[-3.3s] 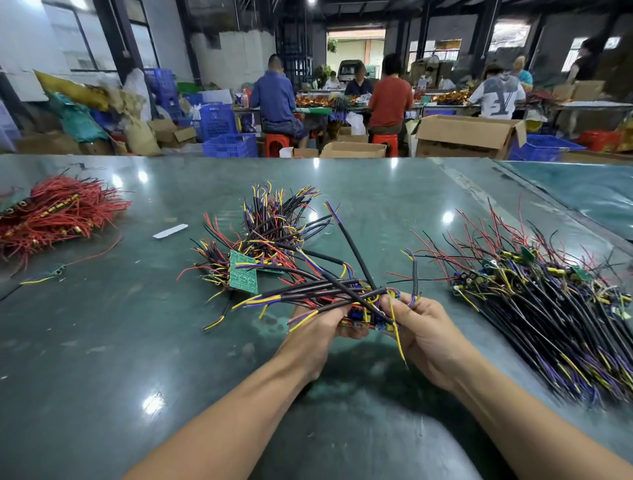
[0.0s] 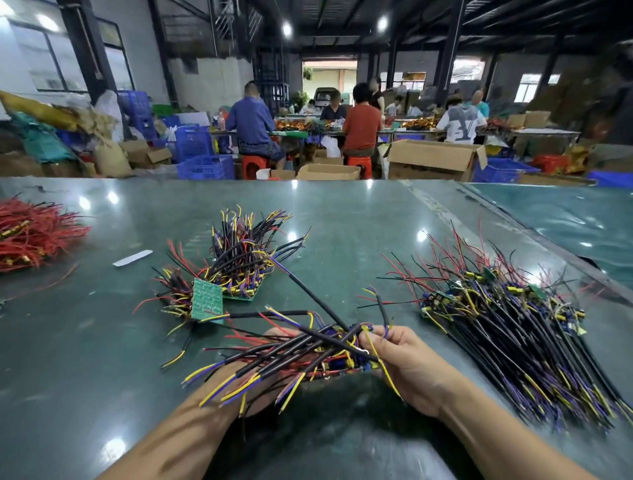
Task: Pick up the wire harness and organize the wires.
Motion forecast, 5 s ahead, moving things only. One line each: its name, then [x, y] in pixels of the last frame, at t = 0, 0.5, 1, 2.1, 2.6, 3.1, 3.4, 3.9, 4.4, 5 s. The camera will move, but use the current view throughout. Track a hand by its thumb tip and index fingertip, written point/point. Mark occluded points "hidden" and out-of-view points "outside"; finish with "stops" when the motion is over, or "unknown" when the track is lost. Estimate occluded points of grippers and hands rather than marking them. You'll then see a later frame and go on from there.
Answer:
circuit board panel with wires: [312, 354] [308, 346] [290, 317] [265, 297] stops
wire harness with small circuit board: [374, 351] [369, 346] [379, 333] [280, 317] [313, 357] [334, 328] [334, 334] [324, 352] [325, 350] [345, 345]
wire harness with small circuit board: [361, 357] [357, 352] [364, 336] [268, 317] [303, 373] [320, 333] [320, 340] [314, 346] [314, 347] [215, 296]
wire harness with small circuit board: [349, 361] [346, 355] [354, 336] [261, 314] [296, 385] [306, 334] [306, 343] [305, 343] [305, 349] [203, 299]
right hand: [353, 340]/[353, 352] [359, 331]/[341, 339] [373, 317]/[359, 322] [309, 306]/[302, 317] [324, 342]/[307, 349] [337, 329]/[345, 341] [336, 347]/[333, 349] [322, 351]/[320, 346] [324, 343]/[318, 347] [335, 328]/[341, 332]

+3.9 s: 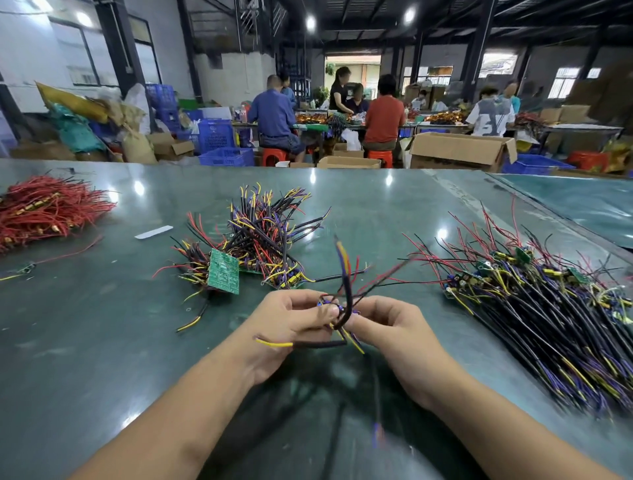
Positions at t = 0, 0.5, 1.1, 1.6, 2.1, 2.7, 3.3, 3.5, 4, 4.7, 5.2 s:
wire harness with small circuit board: [341, 322] [343, 319] [364, 317] [342, 335] [348, 329] [336, 348] [335, 353] [345, 333] [338, 308] [328, 290] [334, 298]
wire harness with small circuit board: [331, 311] [332, 310] [231, 261] [227, 265] stops
wire harness with small circuit board: [322, 307] [323, 312] [220, 261] [218, 267] stops
left hand: [340, 314]/[347, 308] [334, 306]/[341, 309] [233, 250]/[205, 260] [349, 309]/[353, 309] [320, 283]/[323, 300] [320, 284]/[314, 328] [278, 246]/[310, 284] [350, 314]/[357, 320] [329, 297]/[347, 290] [315, 280]/[334, 278] [327, 290]/[341, 288]
right hand: [339, 322]/[337, 317] [341, 310]/[335, 316] [353, 298]/[359, 303] [331, 327]/[345, 331] [338, 317]/[348, 321] [324, 348]/[338, 342] [323, 359]/[338, 352] [329, 331]/[348, 320] [373, 322]/[367, 325] [362, 308]/[352, 321] [365, 313]/[364, 313]

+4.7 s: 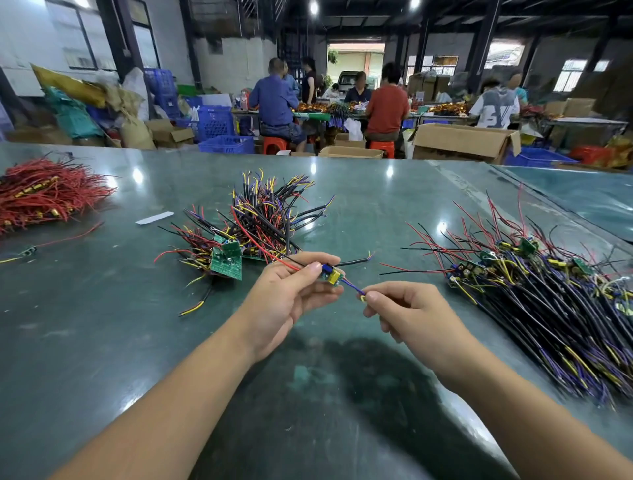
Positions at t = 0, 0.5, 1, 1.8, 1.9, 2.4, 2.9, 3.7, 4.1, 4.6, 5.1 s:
wire harness with small circuit board: [332, 275] [340, 283] [343, 284] [337, 284] [335, 287] [333, 293] [336, 306] [310, 281] [301, 275] [300, 281] [341, 278]
left hand: [320, 265]/[340, 263] [332, 274]/[346, 272] [344, 291]/[347, 279] [331, 277]/[337, 266] [336, 281]/[345, 268] [342, 285]/[344, 288] [343, 299]/[337, 302] [315, 271]/[309, 276] [309, 266]/[308, 266] [309, 270]/[307, 271] [319, 252]/[338, 270]
right hand: [366, 294]/[356, 306] [369, 299]/[369, 299] [369, 288]/[359, 292] [357, 293]/[352, 287] [357, 294]/[352, 287] [355, 296]/[351, 307] [359, 300]/[366, 315] [374, 293]/[392, 309] [374, 286]/[403, 304] [378, 282]/[408, 306] [364, 290]/[364, 302]

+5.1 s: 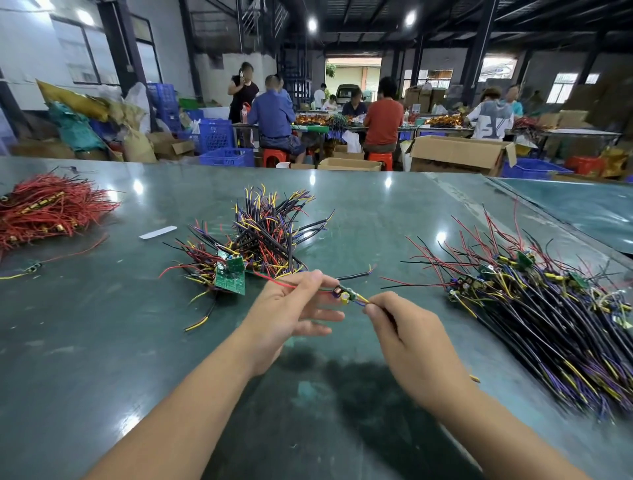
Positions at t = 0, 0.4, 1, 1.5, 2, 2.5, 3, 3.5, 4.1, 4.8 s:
wire harness with small circuit board: [344, 295] [350, 293] [340, 300] [407, 268] [527, 277] [524, 268] stops
wire harness with small circuit board: [234, 264] [234, 264] hidden hidden hidden hidden [233, 265] [238, 273] [366, 289] [372, 304]
wire harness with small circuit board: [225, 266] [225, 266] hidden hidden hidden hidden [223, 266] [231, 275] [360, 292] [365, 308]
left hand: [322, 269]/[340, 285] [288, 254]/[311, 268] [245, 249]/[265, 258] [274, 241]/[289, 227] [275, 251]/[282, 236] [265, 280]/[269, 258] [281, 275]/[279, 279] [245, 271]/[240, 262] [346, 304]/[359, 280] [369, 312]/[357, 303]
right hand: [366, 305]/[366, 317] [374, 303]/[373, 321] [364, 310]/[364, 330] [428, 273]/[425, 289] [539, 287]/[531, 277] [521, 308]/[524, 299] [412, 312]/[405, 294] [404, 313]/[391, 305] [382, 295]/[364, 300] [364, 315]/[373, 297]

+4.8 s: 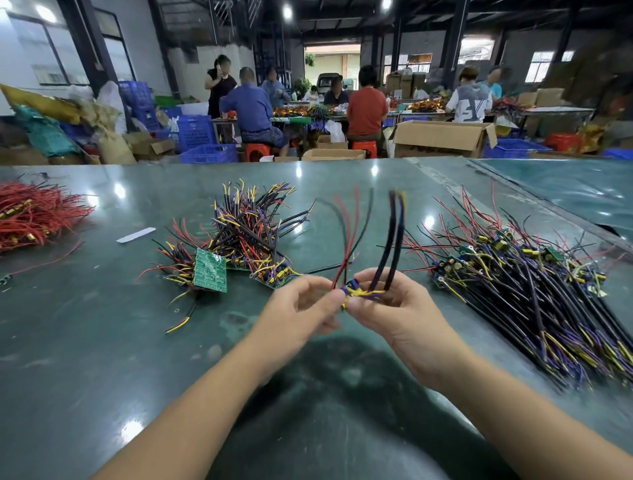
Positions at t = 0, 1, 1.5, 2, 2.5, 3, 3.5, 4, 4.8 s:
wire harness with small circuit board: [354, 291] [343, 308] [343, 309] [340, 314] [367, 294] [369, 297] [351, 322] [349, 323] [380, 306]
wire harness with small circuit board: [346, 295] [335, 306] [334, 305] [330, 309] [317, 295] [202, 263] [220, 298] stops
left hand: [350, 299]/[338, 291] [344, 317]/[340, 318] [336, 317]/[337, 312] [328, 316]/[342, 315] [319, 300]/[323, 294] [222, 253]/[189, 254] [342, 305]/[349, 306] [341, 288]/[333, 304] [277, 242]/[308, 289]
right hand: [346, 302]/[354, 284] [342, 310]/[338, 318] [337, 310]/[341, 318] [341, 314]/[337, 321] [366, 286]/[361, 293] [367, 285]/[364, 290] [339, 310]/[338, 321] [343, 308]/[337, 318] [375, 294]/[369, 307]

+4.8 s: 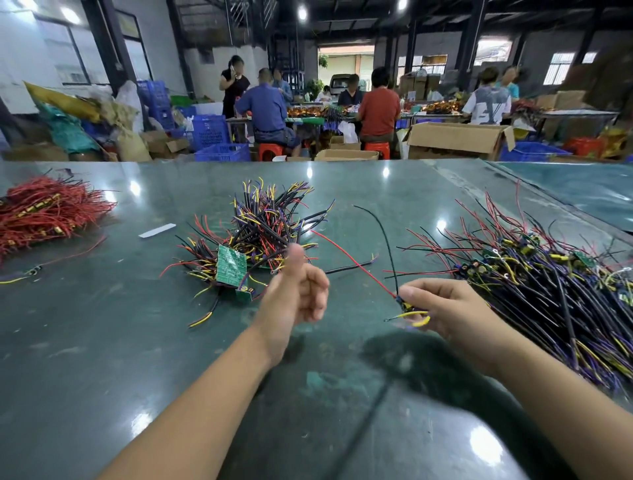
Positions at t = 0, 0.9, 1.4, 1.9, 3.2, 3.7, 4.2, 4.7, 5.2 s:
wire harness with small circuit board: [407, 307] [387, 334] [383, 322] [349, 298] [357, 273] [345, 279] [347, 287] [352, 291] [350, 284]
left hand: [305, 240]/[332, 287] [294, 256]/[304, 258] [344, 275]/[356, 278] [341, 282]/[348, 286] [355, 282]/[358, 267] [344, 277]/[346, 276] [343, 278]/[347, 279] [349, 279]/[351, 283] [348, 276]/[353, 278]
right hand: [401, 294]/[394, 307] [371, 321]/[378, 335] [373, 309]/[372, 321] [364, 330]/[368, 312] [382, 291]/[377, 298] [376, 295]/[380, 304] [372, 301]/[378, 313] [379, 301]/[381, 314] [376, 298]/[376, 309]

